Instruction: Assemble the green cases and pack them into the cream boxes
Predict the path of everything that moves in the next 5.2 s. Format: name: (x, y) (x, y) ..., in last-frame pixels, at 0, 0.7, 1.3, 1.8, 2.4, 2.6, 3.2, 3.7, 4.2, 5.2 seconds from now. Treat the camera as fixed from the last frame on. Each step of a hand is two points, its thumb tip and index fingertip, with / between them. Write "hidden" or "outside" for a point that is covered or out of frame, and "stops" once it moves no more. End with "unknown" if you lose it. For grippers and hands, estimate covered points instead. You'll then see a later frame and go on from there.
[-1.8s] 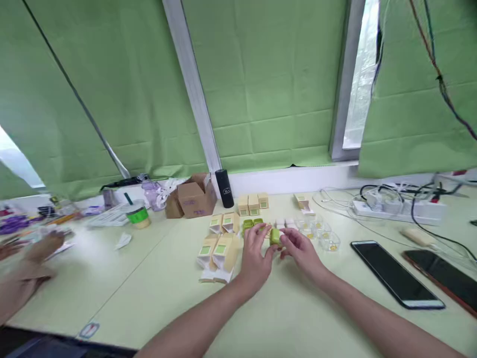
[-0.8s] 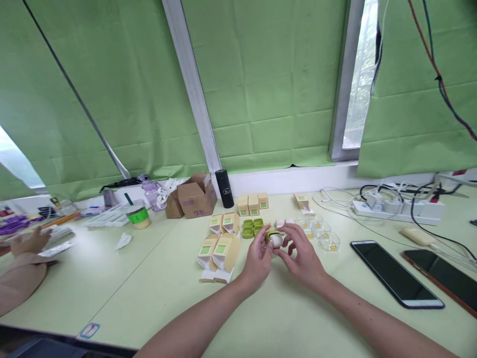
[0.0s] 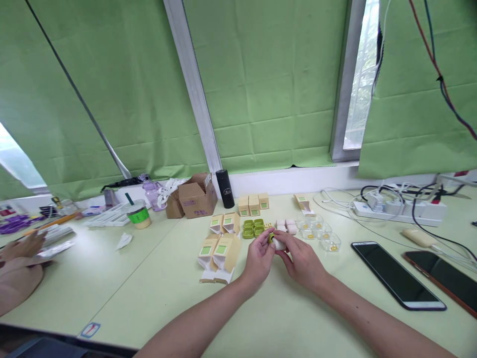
green case with white insert: (274, 241) (273, 240) (272, 241) (272, 242) (271, 242) (270, 242) (278, 236) (279, 233) (278, 240) (268, 230)
clear plastic case with yellow spot: (330, 243) (330, 243) (330, 243) (330, 243) (330, 243) (330, 243) (330, 243) (330, 243) (330, 243) (292, 244)
left hand: (278, 242)/(274, 228) (279, 242)/(275, 228) (282, 247)/(278, 227) (282, 247)/(278, 229) (281, 247)/(277, 228) (281, 246)/(277, 227) (275, 242)/(269, 225) (264, 239)/(264, 223) (268, 245)/(279, 234) (270, 236)/(265, 226)
right hand: (281, 248)/(272, 237) (281, 248)/(271, 238) (282, 251)/(272, 234) (284, 249)/(271, 237) (283, 248)/(270, 237) (282, 249)/(271, 234) (282, 244)/(279, 231) (284, 234)/(285, 226) (283, 234)/(283, 231) (321, 241)/(321, 244)

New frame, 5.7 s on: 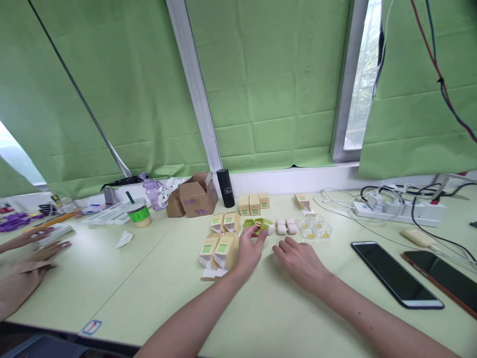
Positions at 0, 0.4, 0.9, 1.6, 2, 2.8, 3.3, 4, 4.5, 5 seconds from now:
green case with white insert: (267, 228) (264, 228) (263, 227) (263, 227) (265, 229) (272, 233) (274, 234) (275, 237) stops
left hand: (266, 229)/(264, 226) (265, 227)/(264, 226) (263, 225)/(263, 226) (262, 225)/(264, 227) (264, 227)/(266, 228) (271, 233)/(270, 230) (273, 236)/(271, 229) (276, 239)/(271, 229) (274, 239)/(270, 227) (278, 245)/(274, 230)
right hand: (293, 256)/(281, 257) (297, 249)/(284, 236) (281, 252)/(278, 237) (286, 236)/(284, 226) (281, 242)/(281, 230) (280, 243)/(280, 234) (280, 247)/(279, 233) (277, 250)/(278, 231) (279, 246)/(281, 229) (281, 243)/(281, 231)

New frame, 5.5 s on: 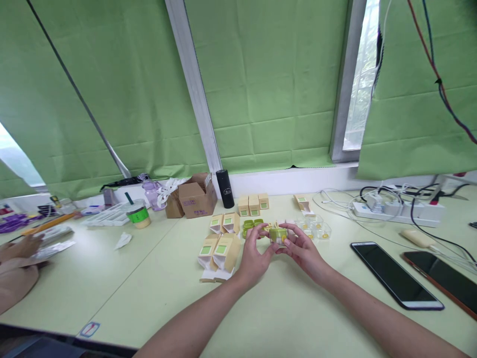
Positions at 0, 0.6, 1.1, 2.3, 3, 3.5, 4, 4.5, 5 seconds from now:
green case with white insert: (278, 234) (280, 234) (278, 235) (279, 248) stops
clear plastic case with yellow spot: (279, 238) (281, 238) (280, 240) (280, 256) (279, 256) (279, 256) (279, 256) hidden hidden
cream box with green label: (303, 202) (303, 202) (303, 202) (301, 201) (284, 191) (267, 222) (259, 220) (273, 239) (271, 241)
left hand: (276, 242)/(268, 226) (271, 239)/(268, 229) (279, 244)/(270, 228) (283, 261)/(282, 244) (266, 231)/(265, 224) (265, 228)/(265, 218) (266, 237)/(253, 219) (271, 248)/(266, 243) (280, 260)/(266, 238)
right hand: (284, 240)/(281, 227) (289, 235)/(286, 226) (282, 242)/(287, 224) (301, 212)/(299, 212) (288, 208)/(281, 197) (279, 254)/(267, 246) (294, 244)/(287, 231) stops

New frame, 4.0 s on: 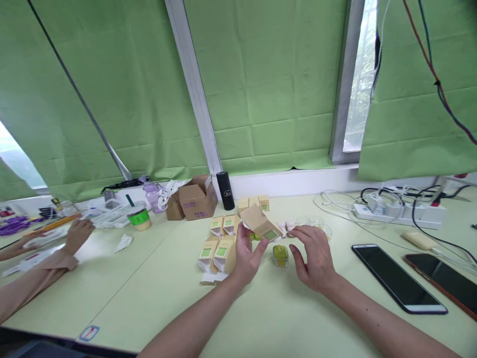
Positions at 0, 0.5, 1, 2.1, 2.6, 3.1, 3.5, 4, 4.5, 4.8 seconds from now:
cream box with green label: (260, 223) (274, 241) (272, 244) (271, 232) (276, 234) stops
left hand: (267, 239)/(254, 221) (272, 251)/(267, 245) (281, 262)/(267, 240) (266, 238)/(258, 225) (267, 240)/(261, 226) (275, 249)/(271, 231) (274, 244)/(271, 231) (272, 243)/(270, 231) (274, 245)/(271, 232) (277, 249)/(273, 228)

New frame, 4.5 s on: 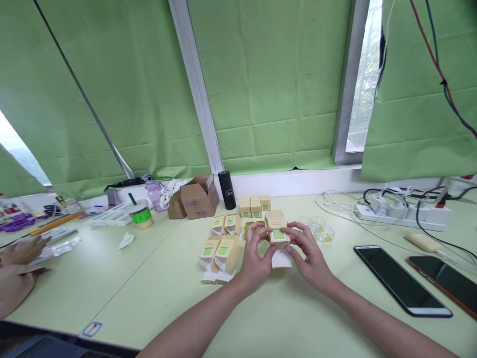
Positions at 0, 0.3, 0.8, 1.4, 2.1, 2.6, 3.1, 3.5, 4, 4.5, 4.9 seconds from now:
cream box with green label: (278, 233) (279, 232) (281, 231) (277, 230) (276, 230) (276, 230) (277, 229) (276, 229) (276, 228) (276, 222) (265, 226)
left hand: (275, 245)/(273, 232) (278, 249)/(275, 228) (286, 263)/(274, 224) (277, 248)/(272, 228) (274, 246)/(269, 231) (274, 245)/(269, 230) (277, 247)/(270, 230) (276, 245)/(270, 231) (275, 244)/(269, 231) (273, 244)/(267, 225) (266, 237)/(261, 222)
right hand: (288, 245)/(281, 231) (290, 242)/(283, 229) (291, 239)/(285, 227) (290, 243)/(281, 229) (288, 248)/(280, 232) (285, 249)/(279, 232) (287, 246)/(280, 232) (287, 245)/(280, 233) (287, 245)/(279, 233) (282, 251)/(275, 234) (281, 262)/(272, 236)

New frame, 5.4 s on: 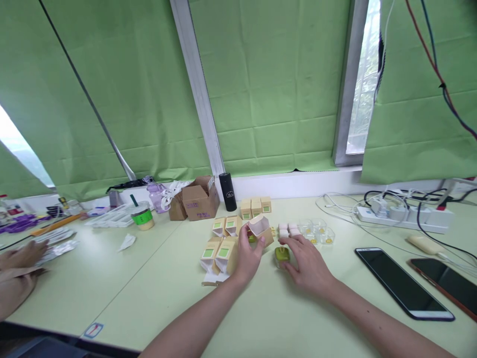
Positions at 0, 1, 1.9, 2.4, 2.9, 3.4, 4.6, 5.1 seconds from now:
green case with white insert: (282, 254) (291, 245) (292, 246) (294, 225) (286, 233) (283, 243) (280, 250) (279, 253)
clear plastic case with yellow spot: (281, 262) (291, 253) (292, 254) (289, 226) (282, 234) (282, 251) hidden hidden
cream box with green label: (261, 231) (274, 248) (274, 248) (279, 254) (280, 257) stops
left hand: (265, 235)/(256, 225) (267, 239)/(265, 236) (264, 248)/(262, 230) (267, 252)/(268, 233) stops
right hand: (286, 262)/(278, 245) (297, 253)/(291, 244) (298, 254)/(292, 247) (297, 232)/(298, 219) (292, 241)/(286, 227) (288, 249)/(283, 239) (287, 247)/(281, 248) (282, 246)/(279, 251)

